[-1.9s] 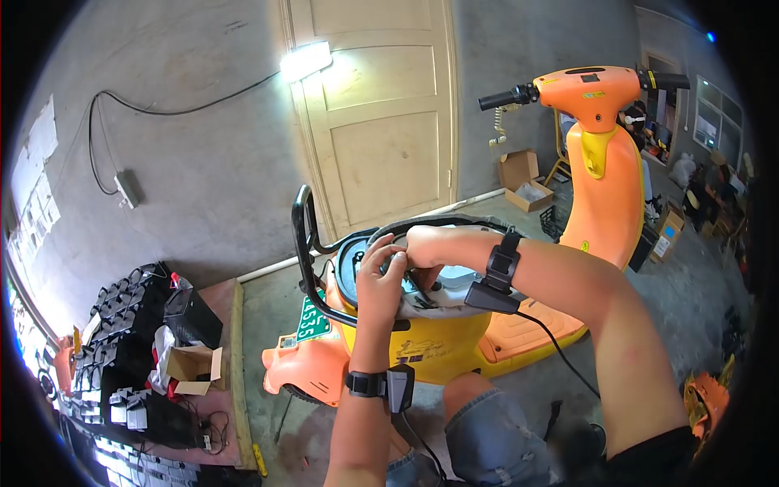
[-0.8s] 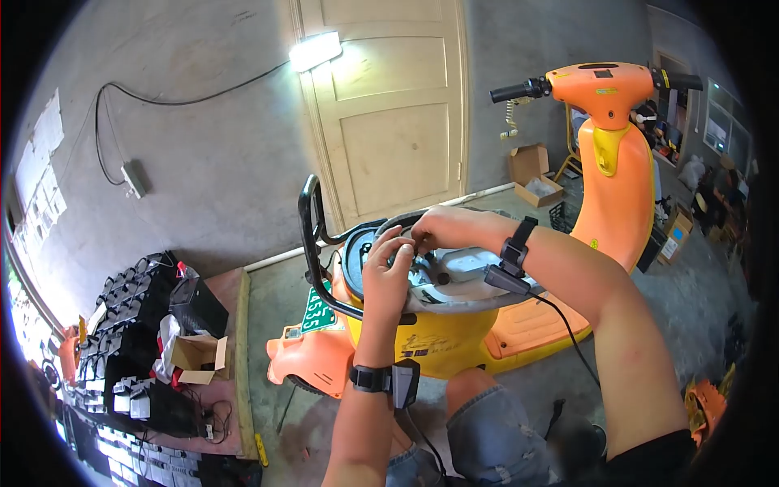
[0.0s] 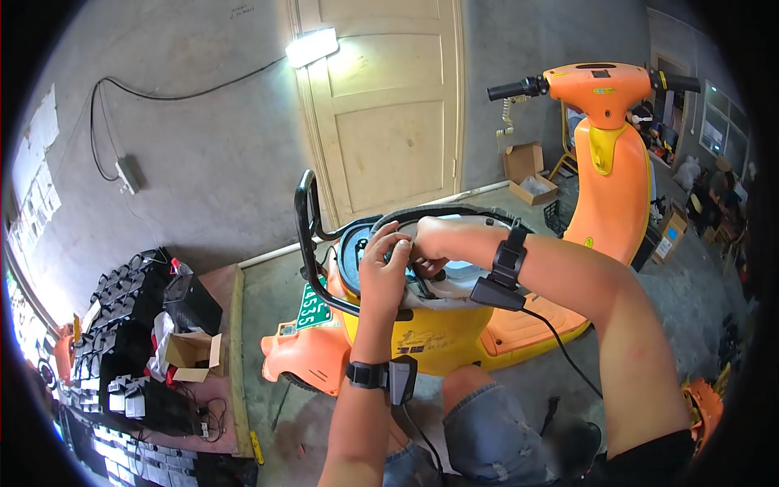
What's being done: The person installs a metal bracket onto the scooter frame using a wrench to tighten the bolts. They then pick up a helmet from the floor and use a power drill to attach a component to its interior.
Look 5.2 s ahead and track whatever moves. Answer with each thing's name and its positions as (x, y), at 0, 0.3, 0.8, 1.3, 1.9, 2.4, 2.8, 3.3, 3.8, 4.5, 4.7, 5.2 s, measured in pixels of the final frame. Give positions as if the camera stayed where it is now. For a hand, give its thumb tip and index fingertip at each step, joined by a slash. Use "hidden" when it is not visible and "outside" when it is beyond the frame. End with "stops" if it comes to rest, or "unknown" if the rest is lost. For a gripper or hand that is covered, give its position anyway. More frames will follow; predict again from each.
dark metal wrench: (421, 279) (439, 255) (421, 250) (417, 279) (417, 243) (421, 260) (419, 276) (417, 244) (423, 274) (421, 238) (417, 241) (423, 252)
right hand: (402, 264)/(413, 263) (407, 239)/(416, 245) (417, 246)/(409, 243) (399, 263)/(410, 266) (422, 244)/(421, 244) (418, 257)/(424, 254) (404, 259)/(412, 259) (420, 245)/(412, 245) (405, 265)/(423, 264) (426, 240)/(414, 235) (424, 241)/(414, 238) (424, 247)/(416, 247)

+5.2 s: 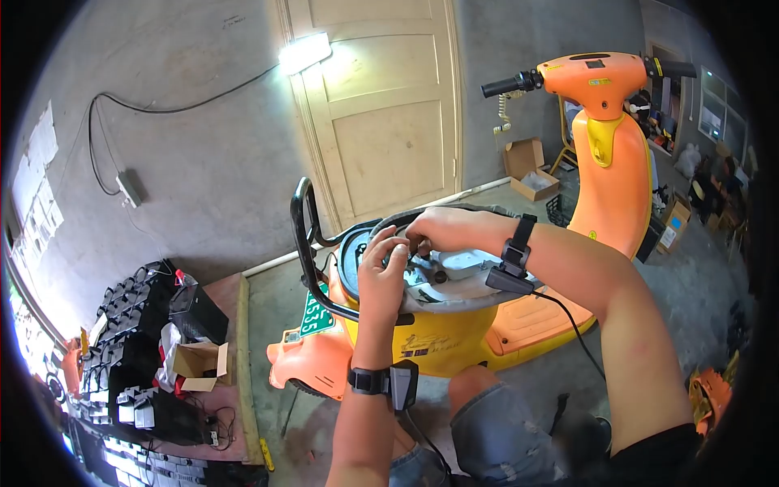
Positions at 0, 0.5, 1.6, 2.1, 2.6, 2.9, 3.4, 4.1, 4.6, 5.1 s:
dark metal wrench: (422, 254) (425, 276) (415, 248) (419, 251) (422, 277) (417, 236) (418, 251) (423, 267) (419, 252) (418, 264)
right hand: (423, 249)/(415, 250) (404, 264)/(413, 263) (422, 247)/(413, 246) (422, 249)/(412, 248) (405, 265)/(414, 271) (422, 240)/(421, 237) (422, 247)/(411, 248) (405, 254)/(413, 253) (423, 245)/(412, 248) (419, 266)/(425, 258)

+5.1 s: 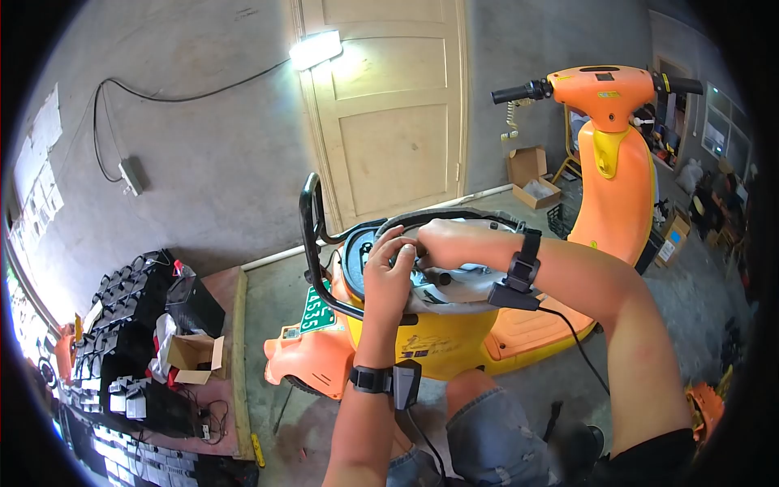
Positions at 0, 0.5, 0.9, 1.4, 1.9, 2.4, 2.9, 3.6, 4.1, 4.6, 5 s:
dark metal wrench: (424, 265) (419, 234) (425, 245) (426, 255) (428, 277) (436, 242) (424, 250) (428, 279) (420, 236) (427, 256) (429, 275)
right hand: (425, 267)/(430, 259) (418, 237)/(409, 230) (422, 250)/(418, 241) (425, 255)/(416, 250) (418, 266)/(423, 262) (423, 224)/(422, 209) (428, 251)/(422, 247) (410, 268)/(418, 268) (430, 244)/(420, 238) (426, 252)/(422, 252) (420, 265)/(430, 264)

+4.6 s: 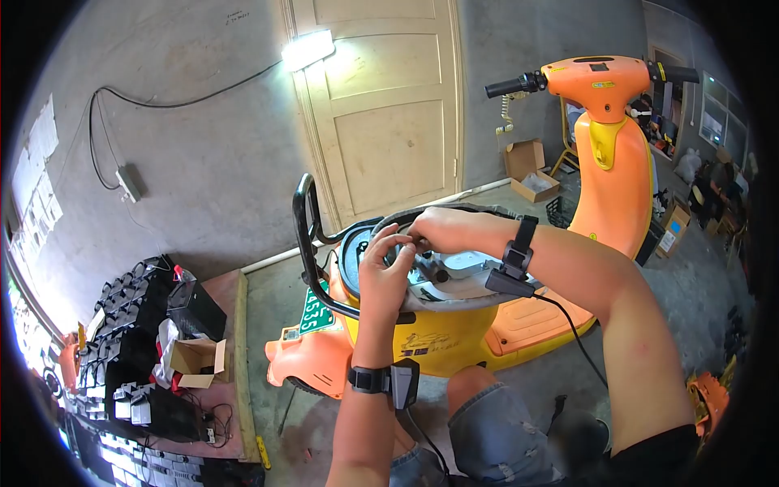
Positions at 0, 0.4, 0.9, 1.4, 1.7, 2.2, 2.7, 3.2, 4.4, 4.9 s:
dark metal wrench: (424, 253) (426, 272) (425, 267) (419, 235) (421, 250) (425, 252) (422, 267) hidden (424, 255) (426, 254)
right hand: (423, 249)/(419, 249) (416, 263)/(427, 262) (416, 261)/(425, 262) (428, 239)/(421, 239) (428, 243)/(415, 243) (424, 247)/(417, 246) (425, 260)/(428, 260) (412, 279)/(417, 261) (429, 311)/(424, 282) (429, 302)/(439, 291)

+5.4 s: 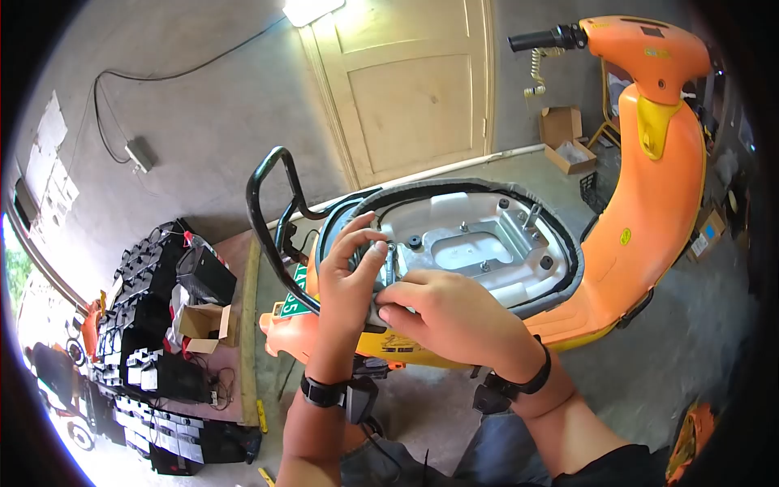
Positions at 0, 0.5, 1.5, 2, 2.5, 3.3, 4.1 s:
dark metal wrench: (391, 264) (391, 265) (381, 265) (421, 237) (426, 240) (424, 253) (379, 272)
right hand: (386, 316)/(398, 310) (385, 317)/(400, 316) (393, 300)/(392, 288) (470, 236)/(460, 228) (467, 237)/(465, 228) (465, 254)/(478, 261) (355, 352)/(362, 272)

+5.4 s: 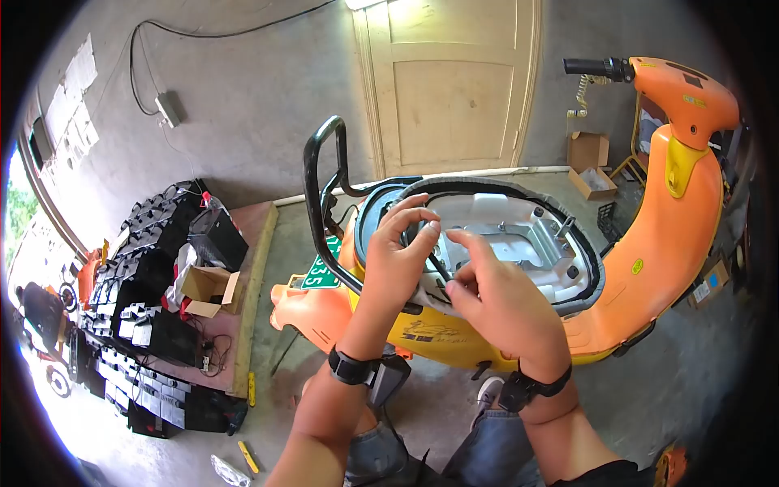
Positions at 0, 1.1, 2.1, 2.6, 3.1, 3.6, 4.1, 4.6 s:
dark metal wrench: (438, 267) (474, 234) (480, 247) (481, 247) (465, 236) (471, 240) (470, 236) (469, 245)
right hand: (453, 286)/(456, 238) (507, 238)/(510, 236) (506, 259)/(509, 250) (496, 257)/(498, 244) (490, 242)/(495, 238) (500, 245)/(505, 247) (502, 243)/(509, 243) (498, 254)/(505, 261)

